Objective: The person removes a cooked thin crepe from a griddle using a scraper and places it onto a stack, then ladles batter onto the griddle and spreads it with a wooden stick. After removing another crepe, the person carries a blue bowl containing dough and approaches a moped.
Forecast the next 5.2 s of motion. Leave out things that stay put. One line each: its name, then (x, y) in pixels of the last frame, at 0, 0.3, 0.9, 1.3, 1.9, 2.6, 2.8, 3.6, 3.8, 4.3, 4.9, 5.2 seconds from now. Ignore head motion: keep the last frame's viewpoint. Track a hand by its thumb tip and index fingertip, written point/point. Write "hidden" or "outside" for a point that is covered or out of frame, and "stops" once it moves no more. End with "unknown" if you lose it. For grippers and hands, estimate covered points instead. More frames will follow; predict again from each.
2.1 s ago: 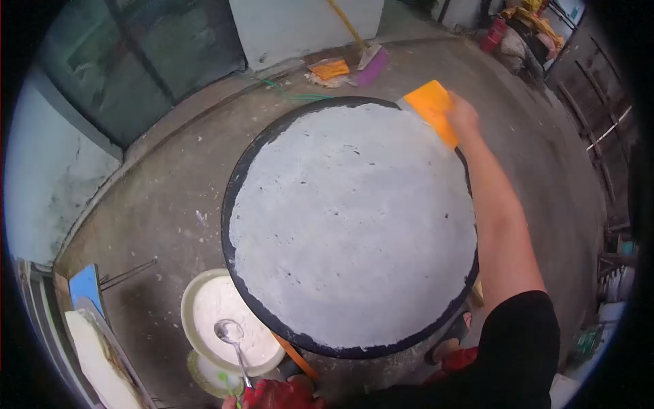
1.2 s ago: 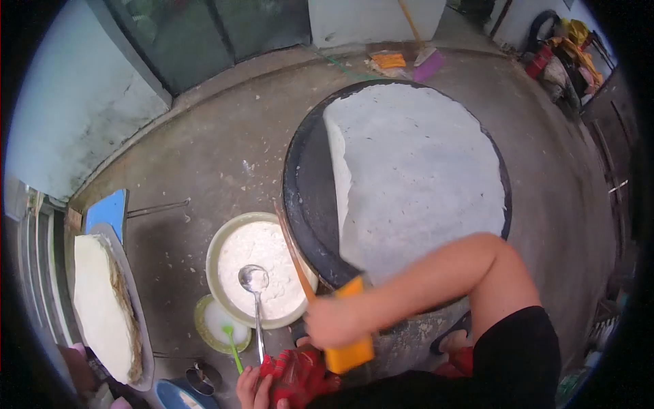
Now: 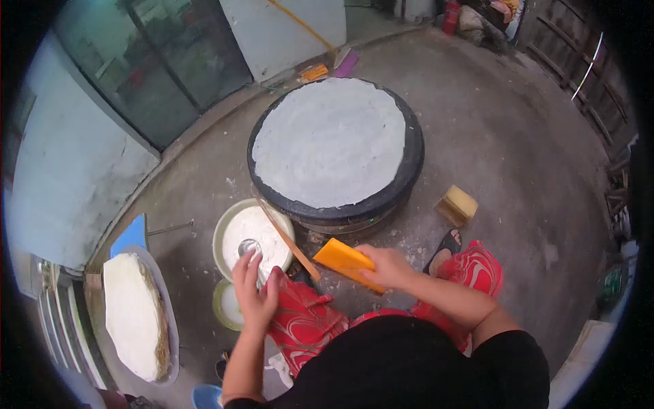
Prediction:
orange scraper with metal blade: (347, 263) (355, 230) (343, 219) (347, 213) (359, 238) (362, 243) (362, 247) (359, 261) (356, 262) (354, 266) (359, 265) (362, 265)
large thin white crepe: (329, 143) (329, 143) (331, 142) (338, 116) (326, 159) (256, 119) (310, 45) (336, 151) stops
left hand: (270, 275)/(261, 257) (296, 214)/(296, 194) (307, 192)/(307, 190) (305, 131)/(303, 126) (290, 219)/(270, 202) (256, 27)/(251, 29) (338, 54)/(338, 54) (349, 205)/(337, 199) (344, 213)/(334, 188) (332, 231)/(331, 192) stops
right hand: (362, 271)/(361, 250) (377, 240)/(368, 231) (358, 229)/(349, 220) (370, 225)/(360, 211) (381, 245)/(372, 232) (384, 254)/(374, 240) (384, 258)/(375, 243) (382, 267)/(371, 256) (382, 267)/(370, 258) (378, 269)/(368, 261) (382, 275)/(374, 267) (383, 270)/(376, 262)

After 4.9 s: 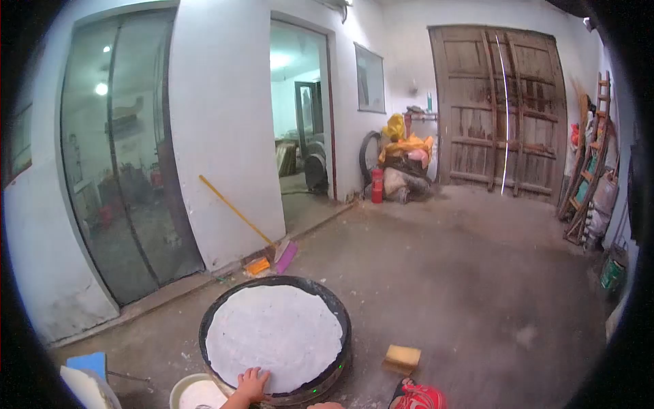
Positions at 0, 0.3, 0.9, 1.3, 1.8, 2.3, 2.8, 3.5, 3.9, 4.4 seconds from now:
orange scraper with metal blade: outside outside outside outside (316, 397) (329, 408) outside (332, 400) (192, 382) outside
large thin white crepe: (274, 337) (274, 337) (274, 337) (274, 337) (274, 337) (274, 337) (271, 339) (260, 359) (128, 339) hidden
left hand: (272, 399)/(268, 372) (273, 400)/(269, 373) (272, 404)/(269, 376) (272, 406)/(270, 376) (265, 399)/(261, 369) (271, 396)/(272, 374) (278, 390)/(277, 387) (211, 370)/(210, 365) (57, 326)/(59, 318) unknown
right hand: outside outside outside outside (337, 397)/(331, 389) (345, 397)/(341, 393) (346, 395)/(343, 391) (331, 374)/(331, 364) (166, 346)/(169, 343) (118, 397)/(111, 387)

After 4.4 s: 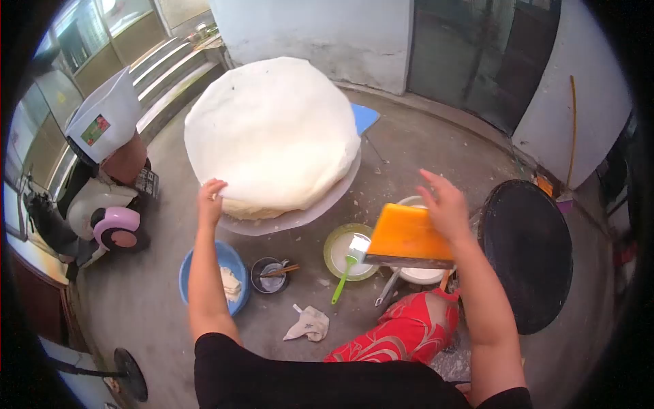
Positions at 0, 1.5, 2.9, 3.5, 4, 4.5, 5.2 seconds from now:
orange scraper with metal blade: (411, 237) (311, 157) stops
large thin white crepe: (271, 133) (280, 156) stops
long wooden spreading stick: (446, 278) (448, 270) (405, 268) (387, 266) (404, 255) (454, 275) (485, 285)
metal ladle: (388, 286) (388, 286) (388, 286) (388, 286) (388, 286) (407, 260) (422, 260)
green plastic brush: (344, 278) (344, 278) (349, 261) (343, 258) (348, 261) (356, 268) (356, 268)
left hand: (217, 197)/(225, 185) (305, 163)/(313, 159) (348, 285)/(342, 282) (340, 276)/(339, 279) (345, 282)/(341, 285) (399, 266)/(405, 274) (403, 274)/(398, 274)
right hand: (422, 190)/(425, 174) (446, 288)/(448, 291) (432, 273)/(428, 268) (414, 275)/(409, 264) (440, 274)/(431, 263) (479, 318)/(479, 304) (497, 341)/(501, 328)

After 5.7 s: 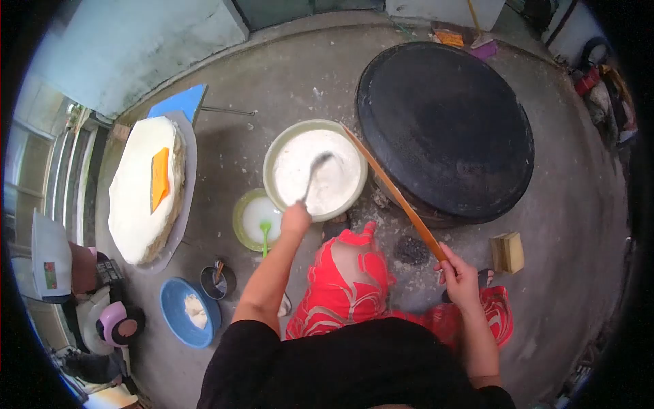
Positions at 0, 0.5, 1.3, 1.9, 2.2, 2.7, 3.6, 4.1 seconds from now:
long wooden spreading stick: (396, 194) (399, 200) (396, 200) (413, 184) (431, 185) (506, 264) (502, 224) (501, 230)
metal ladle: (310, 184) (311, 205) (295, 206) (283, 204) (276, 195) (309, 201) stops
left hand: (304, 208)/(300, 212) (305, 220)/(310, 222) (290, 228)/(286, 228) (268, 228)/(284, 229) (263, 223)/(277, 220) (291, 229)/(281, 222) (273, 277)/(267, 261) (273, 274)/(269, 260)
right hand: (443, 265)/(442, 245) (445, 268)/(443, 248) (441, 266)/(439, 248) (453, 266)/(449, 252) (456, 271)/(453, 257) (463, 267)/(449, 272) (473, 227)/(472, 225) (480, 229)/(475, 223)

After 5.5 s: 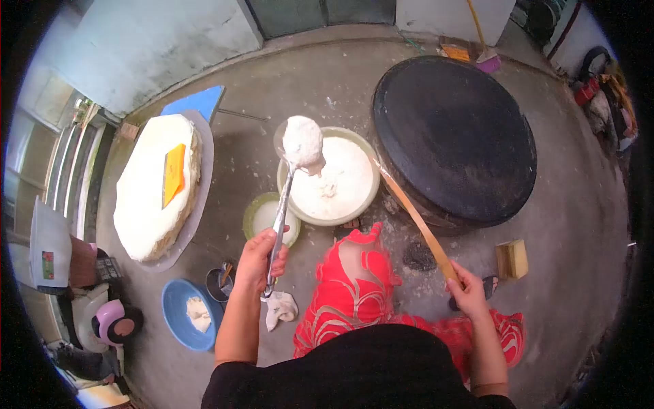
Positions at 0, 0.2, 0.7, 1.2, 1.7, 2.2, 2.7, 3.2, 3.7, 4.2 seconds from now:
long wooden spreading stick: (416, 219) (418, 207) (461, 166) (447, 128) (441, 130) (440, 137) (419, 120) (441, 106) (430, 97) (453, 95)
metal ladle: (286, 194) (288, 163) (373, 85) (393, 110) (391, 111) (396, 81) (382, 70) (325, 183) (329, 190) (328, 189)
left hand: (274, 232)/(286, 231) (272, 205)/(287, 202) (374, 118)/(379, 108) (403, 138)/(405, 132) (402, 146)/(396, 133) (395, 90)/(402, 91) (381, 83)/(406, 75) (320, 203)/(332, 195) (323, 208)/(335, 200) (324, 208)/(333, 201)
right hand: (449, 281)/(450, 261) (453, 274)/(455, 253) (489, 234)/(491, 211) (479, 181)/(478, 160) (468, 177)/(467, 159) (481, 193)/(476, 171) (452, 165)/(448, 148) (461, 149)/(461, 133) (456, 139)/(453, 124) (464, 135)/(467, 119)

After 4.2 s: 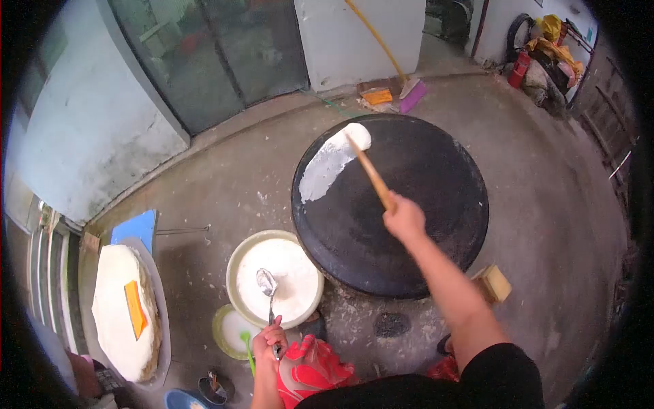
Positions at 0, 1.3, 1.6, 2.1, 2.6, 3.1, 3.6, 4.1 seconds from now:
long wooden spreading stick: (370, 172) (417, 160) (418, 151) (423, 170) (428, 173) (454, 168) (474, 179) (460, 178)
metal ladle: (271, 305) (270, 305) (270, 306) (265, 306) (266, 306) (259, 311) (244, 316) (259, 316)
left hand: (271, 325)/(277, 317) (271, 323)/(277, 317) (268, 324)/(276, 318) (264, 322)/(272, 316) (264, 323)/(273, 318) (257, 325)/(267, 320) (245, 340)/(240, 344) (258, 336)/(270, 329)
right hand: (391, 213)/(392, 192) (428, 203)/(433, 182) (426, 192)/(431, 173) (422, 220)/(436, 193) (434, 216)/(442, 193) (457, 216)/(464, 199) (484, 202)/(481, 191) (474, 205)/(469, 201)

